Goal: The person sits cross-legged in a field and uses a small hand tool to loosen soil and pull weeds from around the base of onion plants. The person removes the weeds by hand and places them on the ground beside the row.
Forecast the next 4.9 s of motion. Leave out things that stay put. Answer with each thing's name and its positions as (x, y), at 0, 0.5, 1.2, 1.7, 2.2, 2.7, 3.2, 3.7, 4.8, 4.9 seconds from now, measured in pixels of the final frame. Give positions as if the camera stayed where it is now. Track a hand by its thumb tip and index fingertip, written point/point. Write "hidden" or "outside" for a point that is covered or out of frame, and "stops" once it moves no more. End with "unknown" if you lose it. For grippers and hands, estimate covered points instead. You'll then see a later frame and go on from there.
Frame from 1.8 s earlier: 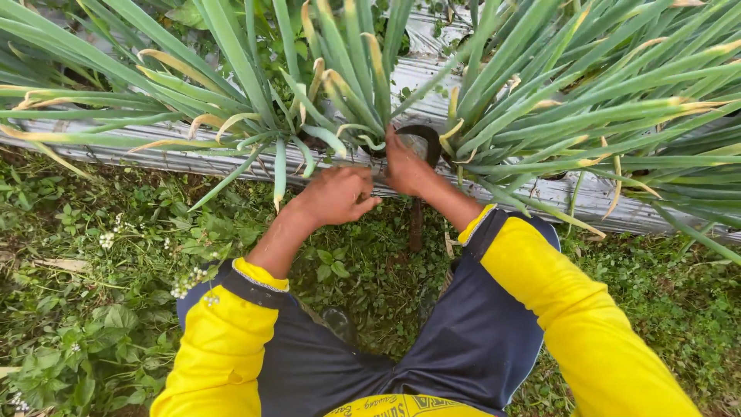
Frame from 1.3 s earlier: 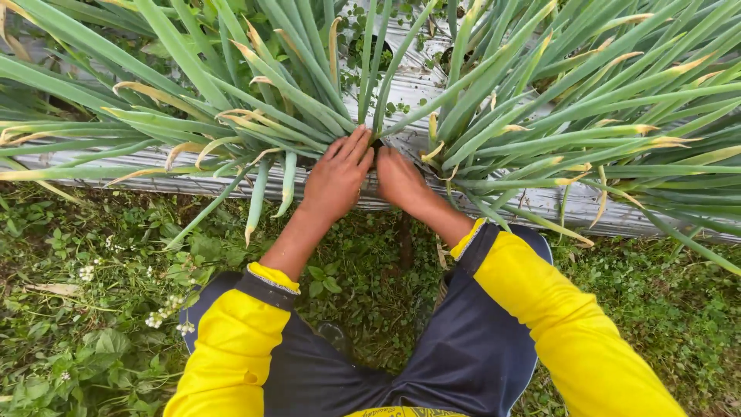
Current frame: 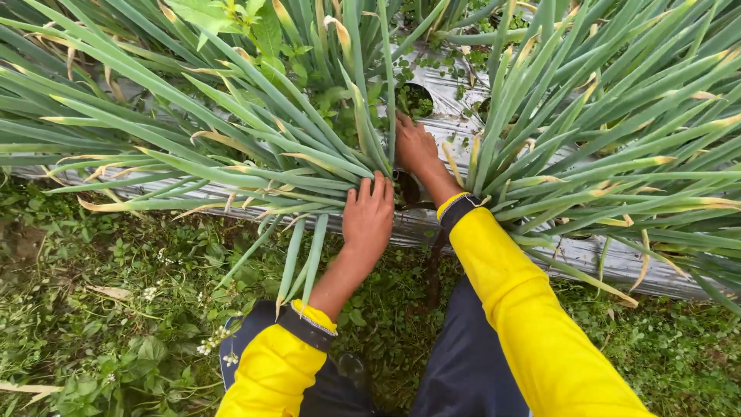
left hand: (385, 202)/(386, 181) (382, 208)/(384, 181) (384, 208)/(385, 179) (383, 206)/(385, 178) (385, 207)/(387, 178) (395, 203)/(396, 184) (397, 254)/(399, 255) (358, 248)/(366, 232) (335, 241)/(334, 226) (334, 240)/(336, 221)
right hand: (400, 150)/(387, 110) (405, 149)/(403, 150) (431, 169)/(433, 166) (400, 126)/(395, 110) (390, 115)/(394, 124) (415, 142)/(410, 141) (446, 237)/(435, 228) (429, 303)/(435, 293) (363, 326)/(363, 319) (362, 329)/(364, 326)

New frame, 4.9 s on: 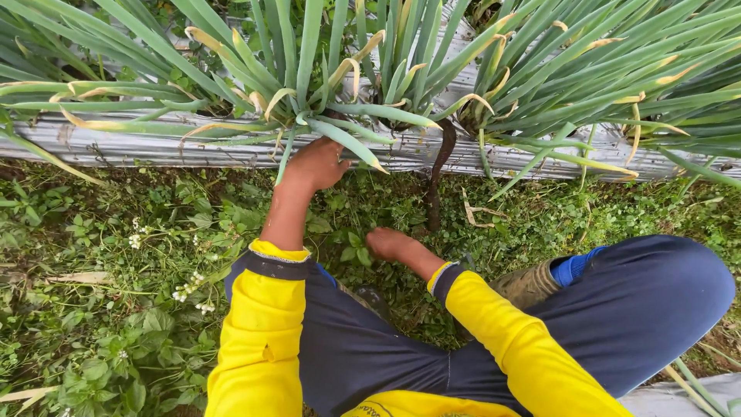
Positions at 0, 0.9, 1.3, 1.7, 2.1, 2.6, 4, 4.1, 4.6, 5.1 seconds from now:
left hand: (347, 161)/(343, 143) (333, 142)/(333, 142) (336, 138)/(330, 136) (337, 140)/(328, 139) (337, 139)/(329, 135) (337, 140)/(330, 131) (337, 145)/(325, 136) (337, 146)/(326, 137) stops
right hand: (375, 258)/(376, 255) (363, 153)/(361, 147) (371, 223)/(372, 215) (354, 174)/(371, 192) (354, 166)/(366, 179) (360, 178)/(364, 181) (399, 196)/(414, 190) (391, 200)/(401, 182) (383, 220)/(383, 204) (380, 212)/(388, 188)

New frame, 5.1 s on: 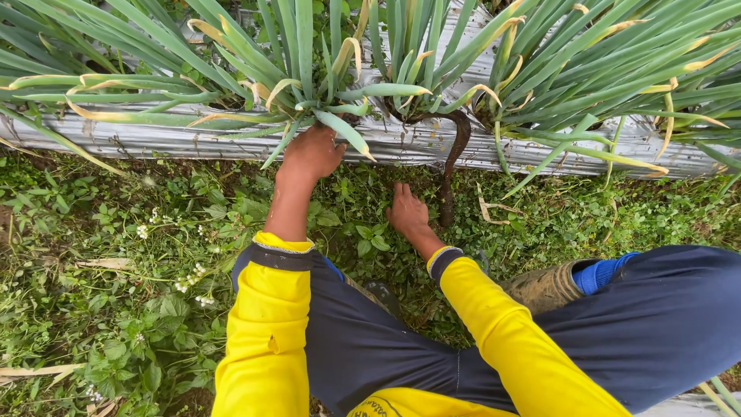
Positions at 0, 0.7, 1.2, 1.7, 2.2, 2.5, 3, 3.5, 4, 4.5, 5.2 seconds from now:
curved sickle with dark handle: (454, 153) (454, 153) (454, 153) (454, 153) (455, 153) (457, 162) (483, 194) (432, 156) (408, 156) (435, 181) (406, 189)
left hand: (341, 146)/(332, 131) (342, 147)/(332, 136) (343, 146)/(332, 134) (345, 149)/(336, 133) (361, 157)/(363, 117) (390, 149)/(392, 116) (405, 155)/(401, 154) (387, 150)/(363, 154) (382, 200)/(356, 183) (392, 249)/(372, 211) (276, 225)/(260, 186)
right hand: (390, 207)/(398, 183) (393, 190)/(400, 192) (388, 223)/(390, 218) (449, 198)/(460, 191) (440, 201)/(452, 193) (443, 213)/(450, 210) (447, 235)/(454, 235) (443, 205)/(443, 191) (432, 177)/(430, 159) (461, 193)/(454, 174) (428, 201)/(428, 189)

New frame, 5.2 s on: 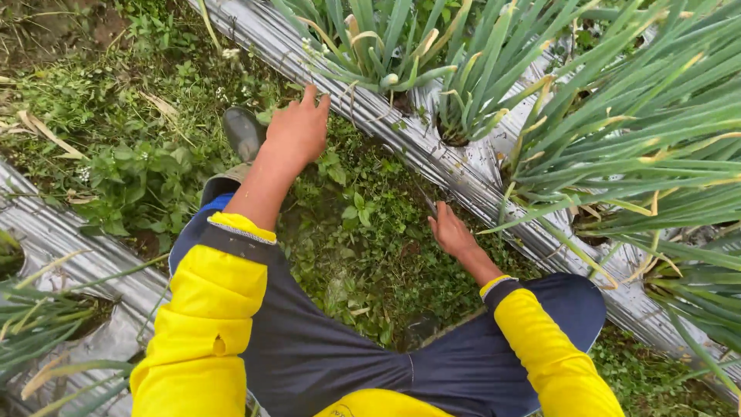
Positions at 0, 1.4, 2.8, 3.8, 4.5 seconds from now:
curved sickle with dark handle: (419, 188) (401, 191) (388, 153) (380, 193) (388, 209)
leafy weed with small white flowers: (313, 56) (267, 78) (275, 96) (255, 110) hidden
left hand: (314, 128)/(325, 97) (295, 117)/(312, 101) (307, 123)/(312, 117) (282, 132)/(290, 135) (445, 263)/(439, 253)
right hand: (429, 216)/(436, 210) (418, 237)/(423, 235) (397, 202)/(401, 198) (392, 239)/(399, 231) (404, 215)/(403, 216)

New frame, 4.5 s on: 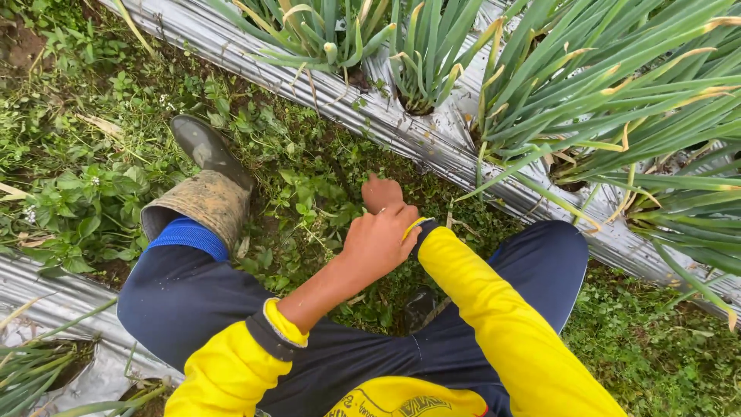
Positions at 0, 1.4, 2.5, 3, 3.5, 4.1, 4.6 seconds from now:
left hand: (416, 233)/(409, 224) (436, 286)/(463, 270) (433, 256)/(436, 248) (432, 266)/(432, 269) (433, 264)/(434, 244) (424, 263)/(431, 247) (434, 279)/(444, 275)
right hand: (371, 193)/(371, 194) (363, 188)/(366, 191) (344, 149)/(340, 149) (343, 113)/(338, 110) (338, 99)/(341, 96) (347, 96)/(350, 90) (336, 134)/(334, 140)

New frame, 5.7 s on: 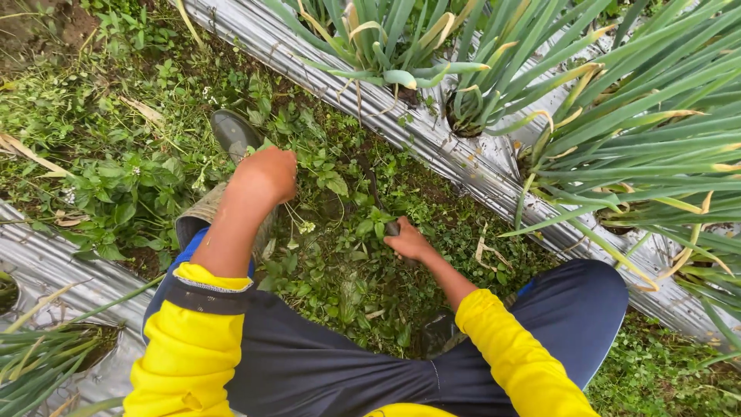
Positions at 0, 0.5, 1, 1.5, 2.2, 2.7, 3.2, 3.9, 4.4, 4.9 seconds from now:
curved sickle with dark handle: (375, 195) (375, 164) (371, 220) (360, 128) (400, 140) (427, 194) (436, 177) (450, 177) stops
leafy weed with small white flowers: (289, 208) (282, 216) (289, 212) (281, 198) (265, 116) stops
left hand: (282, 186)/(286, 177) (264, 189)/(272, 163) (267, 187)/(278, 156) (242, 163)/(237, 151) (350, 196)/(338, 182) (387, 175)/(363, 164) (392, 139)/(361, 158) (393, 162)/(372, 160) (397, 156)/(367, 156) (410, 164)/(371, 160)
right hand: (386, 241)/(394, 227) (389, 207)/(395, 194) (398, 264)/(401, 259) (382, 188)/(386, 177) (419, 195)/(430, 185) (448, 241)/(457, 224) (451, 231)/(457, 217) (459, 237)/(465, 233) stops

